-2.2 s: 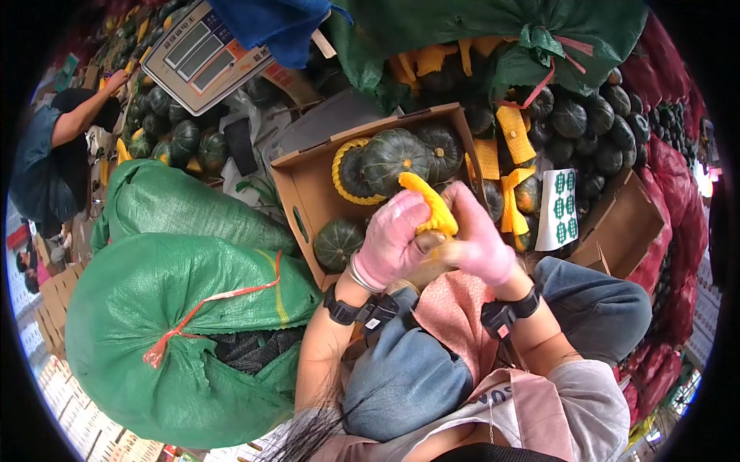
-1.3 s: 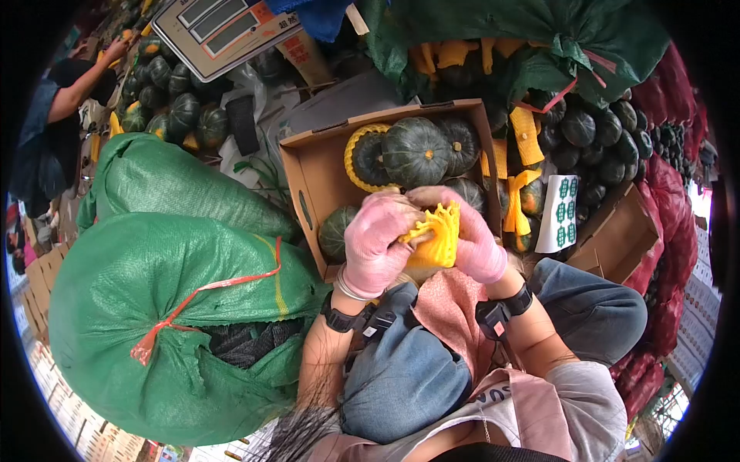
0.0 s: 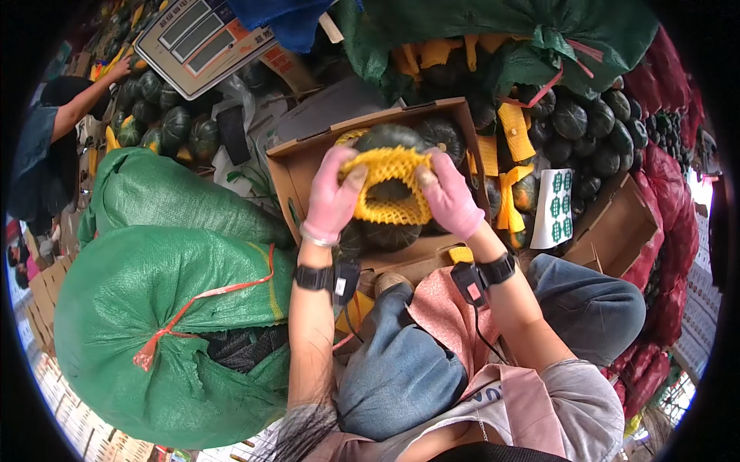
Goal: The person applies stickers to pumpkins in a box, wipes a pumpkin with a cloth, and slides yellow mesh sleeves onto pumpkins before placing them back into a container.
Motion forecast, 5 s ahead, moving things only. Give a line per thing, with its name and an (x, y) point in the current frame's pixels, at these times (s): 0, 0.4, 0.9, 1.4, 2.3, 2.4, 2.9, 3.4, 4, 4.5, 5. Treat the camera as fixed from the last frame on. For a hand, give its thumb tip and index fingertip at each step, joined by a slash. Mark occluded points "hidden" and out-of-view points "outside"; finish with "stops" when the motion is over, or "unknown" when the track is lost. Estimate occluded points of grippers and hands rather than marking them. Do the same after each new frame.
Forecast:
dark green pumpkin: (391, 148) (374, 187) (367, 187) (381, 186) (318, 177) stops
dark green pumpkin: (347, 240) (347, 240) (347, 240) (347, 240) (347, 240) (347, 240) (354, 213) (339, 158) stops
yellow mesh sleeve: (388, 185) (374, 178) (371, 186) (383, 181) (316, 175) stops
yellow mesh sleeve: (516, 131) (516, 131) (516, 131) (516, 131) (516, 131) (516, 131) (539, 118) (416, 226) (397, 205) (371, 244) (381, 247)
left hand: (366, 164)/(358, 153) (336, 169)/(334, 163) (358, 197)/(327, 171) (390, 220)/(343, 167) (331, 227)/(298, 212) (362, 245)/(331, 218) (374, 234)/(337, 186) (440, 254)/(408, 227) (399, 232)/(376, 213) (332, 246)/(341, 220) (387, 266)/(379, 234)
right hand: (419, 166)/(418, 157) (394, 145)/(396, 138) (386, 178)/(403, 145) (371, 217)/(415, 146) (346, 192)/(329, 152) (454, 146)/(449, 119) (548, 136)/(550, 127) (414, 235)/(437, 234) (396, 250)/(415, 209) (415, 256)/(392, 243) (401, 244)/(394, 218)

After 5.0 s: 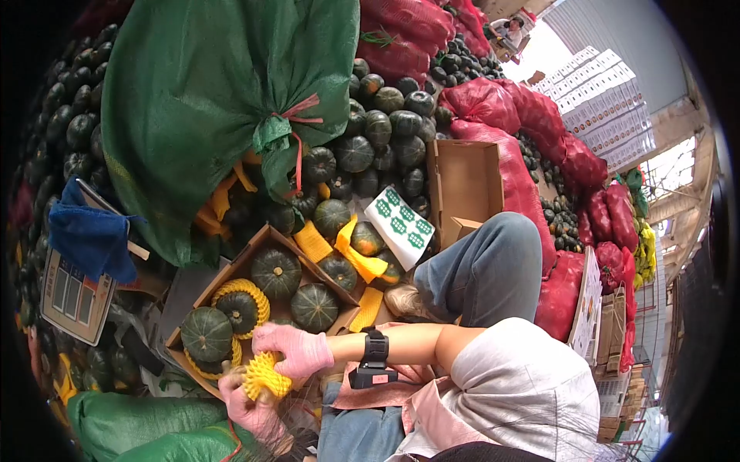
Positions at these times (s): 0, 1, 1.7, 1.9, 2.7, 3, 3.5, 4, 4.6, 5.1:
dark green pumpkin: (206, 334) (206, 334) (206, 334) (206, 334) (229, 313) (254, 382) (251, 382) (241, 384) stops
yellow mesh sleeve: (265, 377) (277, 408) (230, 324) (226, 316) (223, 317) (250, 387) (250, 383) (238, 384) stops
yellow mesh sleeve: (355, 247) (355, 247) (355, 247) (355, 247) (355, 247) (355, 247) (355, 247) (354, 252) (347, 251) (236, 324)
left hand: (271, 387)/(254, 370) (252, 409)/(269, 393) (214, 325)/(205, 320) (206, 318)/(201, 315) (260, 337)/(200, 304) (270, 412)/(209, 368) (244, 398)/(228, 369) (275, 347)/(246, 321) (310, 345)/(269, 316) (305, 370)/(254, 332)
right hand: (276, 365)/(258, 352) (286, 376)/(272, 373) (239, 293)/(232, 282) (231, 284)/(227, 276) (253, 296)/(234, 283) (272, 348)/(259, 343) (278, 384)/(259, 358) (345, 237)/(332, 227) (348, 229)/(350, 228) (251, 304)/(241, 299)

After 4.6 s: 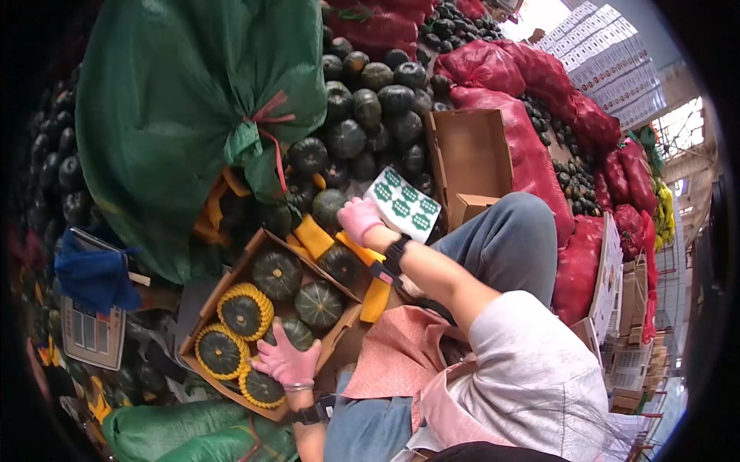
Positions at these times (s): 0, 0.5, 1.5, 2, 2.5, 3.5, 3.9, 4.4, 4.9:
dark green pumpkin: (291, 337) (282, 355) (211, 342) (211, 342) (211, 342) (211, 342) (256, 308) (253, 313) (261, 325)
yellow mesh sleeve: (350, 239) (244, 328) (264, 363) (270, 375) (303, 378) (226, 327) (243, 313) (238, 319) (245, 339)
left hand: (317, 342)/(273, 318) (310, 369)/(257, 337) (241, 392)/(244, 368) (273, 387)/(259, 374) (290, 393)/(297, 379) (213, 337)/(209, 329) (212, 317)/(212, 317) (225, 326)/(219, 321) (243, 347)/(241, 338)
right hand: (346, 219)/(348, 217) (251, 310)/(242, 306) (282, 350)/(265, 354) (275, 361)/(258, 353) (295, 337)/(288, 346) (226, 298)/(223, 289) (234, 268)/(239, 271) (252, 347)/(235, 283) (275, 347)/(235, 299)

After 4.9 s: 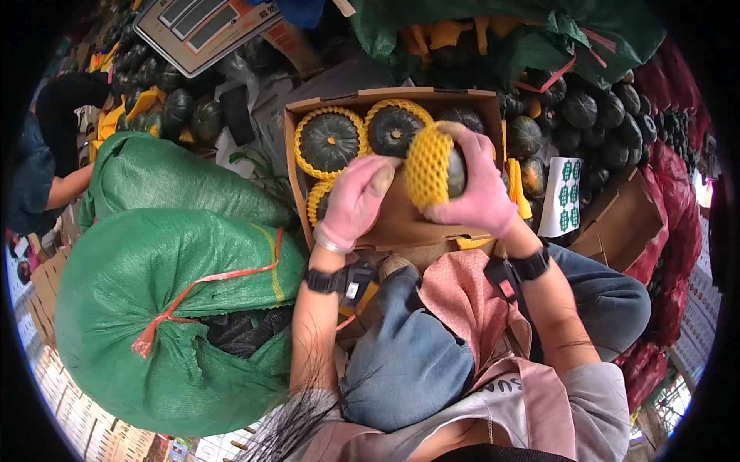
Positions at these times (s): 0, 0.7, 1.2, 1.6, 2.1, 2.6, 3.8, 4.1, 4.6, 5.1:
dark green pumpkin: (395, 131) (395, 131) (395, 131) (395, 131) (395, 131) (395, 131) (395, 131) (385, 119) stops
dark green pumpkin: (439, 170) (396, 196) (392, 201) (394, 194) stops
dark green pumpkin: (460, 194) (460, 194) (460, 194) (460, 194) (458, 192) (459, 189) (419, 192) hidden hidden hidden
yellow mesh sleeve: (330, 143) (330, 143) (330, 143) (330, 143) (330, 143) (330, 143) (330, 143) (324, 130) (319, 132) (326, 130)
yellow mesh sleeve: (397, 128) (397, 128) (397, 128) (397, 128) (397, 128) (397, 128) (397, 128) (383, 119) stops
yellow mesh sleeve: (428, 169) (387, 195) (383, 202) (389, 191) stops
left hand: (397, 171)/(394, 159) (358, 209)/(354, 178) (358, 207)/(359, 180) (359, 215)/(354, 183) (356, 193)/(351, 172) (363, 214)/(361, 181) (347, 166)/(344, 137) (360, 158)/(349, 112) (353, 145)/(340, 110) (357, 151)/(342, 109)
right hand: (432, 202)/(445, 123) (382, 223)/(389, 165) (394, 237)/(391, 174) (388, 224)/(401, 165) (466, 182)/(475, 157) (429, 216)/(429, 172) (404, 228)/(390, 173) (370, 155)/(369, 102) (375, 151)/(370, 102) (368, 154)/(365, 99)

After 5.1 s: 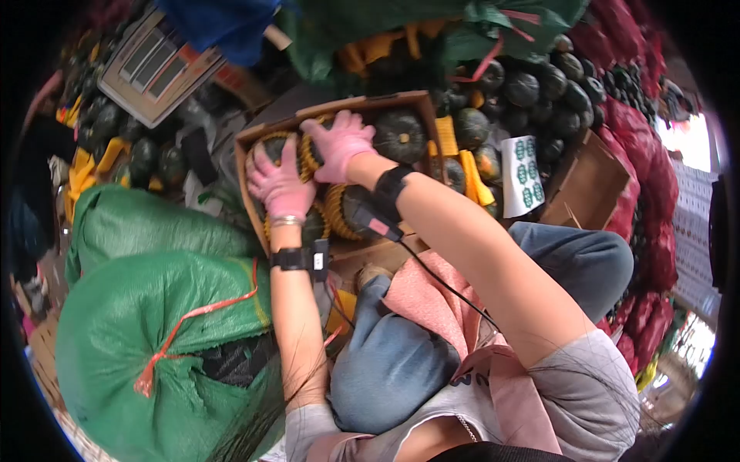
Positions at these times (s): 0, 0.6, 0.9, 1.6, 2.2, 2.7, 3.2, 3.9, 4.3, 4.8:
dark green pumpkin: hidden (380, 205) (371, 202) (371, 202) (371, 202) (371, 202) (371, 202) (365, 217) (368, 214) (416, 195)
yellow mesh sleeve: (474, 179) (474, 177) (456, 160) (367, 183) (385, 244) (394, 278) (371, 212) (363, 213) (364, 208) (405, 195)
left hand: (313, 172)/(292, 136) (395, 229)/(396, 193) (454, 247)/(430, 198) (358, 208)/(347, 188) (382, 257)/(374, 227) (352, 259)/(377, 255) (344, 205)/(342, 184) (325, 200)/(319, 198) (332, 216)/(327, 202) (392, 211)/(379, 170)
right hand: (322, 173)/(310, 122) (484, 183)/(487, 180) (461, 175)/(471, 181) (397, 188)/(396, 162) (372, 248)/(366, 198) (430, 291)/(401, 283) (397, 192)/(397, 183) (379, 168)/(382, 168) (373, 232)/(404, 175) (412, 226)/(407, 171)

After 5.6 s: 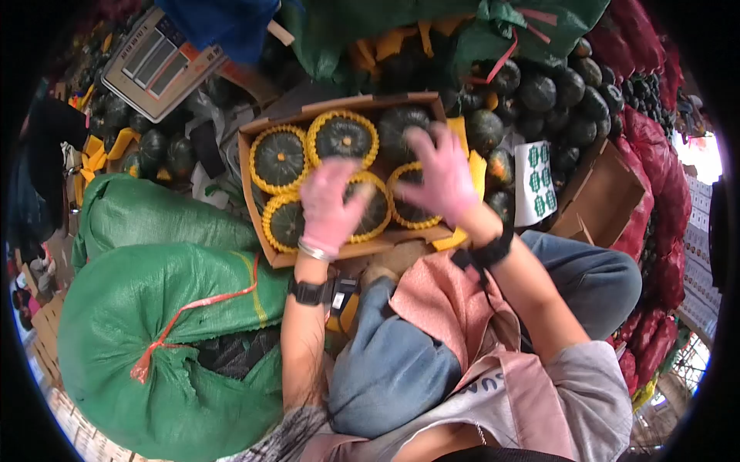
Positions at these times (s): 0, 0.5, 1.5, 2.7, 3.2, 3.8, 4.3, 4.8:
dark green pumpkin: (404, 132) (411, 136) (378, 204) (378, 204) (378, 204) (378, 204) (378, 204) (361, 212)
yellow mesh sleeve: (476, 173) (476, 173) (522, 182) (558, 387) (526, 361) (430, 257) (365, 210) (359, 213)
left hand: (373, 188)/(361, 163) (363, 163)/(341, 113) (303, 457)/(304, 421) (557, 401)/(564, 370) (517, 381)/(522, 357) (411, 254)/(401, 246) (334, 206)/(328, 194) (311, 196)/(300, 199)
right hand: (400, 187)/(402, 129) (403, 159)/(397, 105) (521, 211)/(524, 197) (567, 368)/(563, 367) (530, 334)/(526, 327) (468, 227)/(451, 224) (382, 179)/(380, 166) (372, 161)/(376, 149)

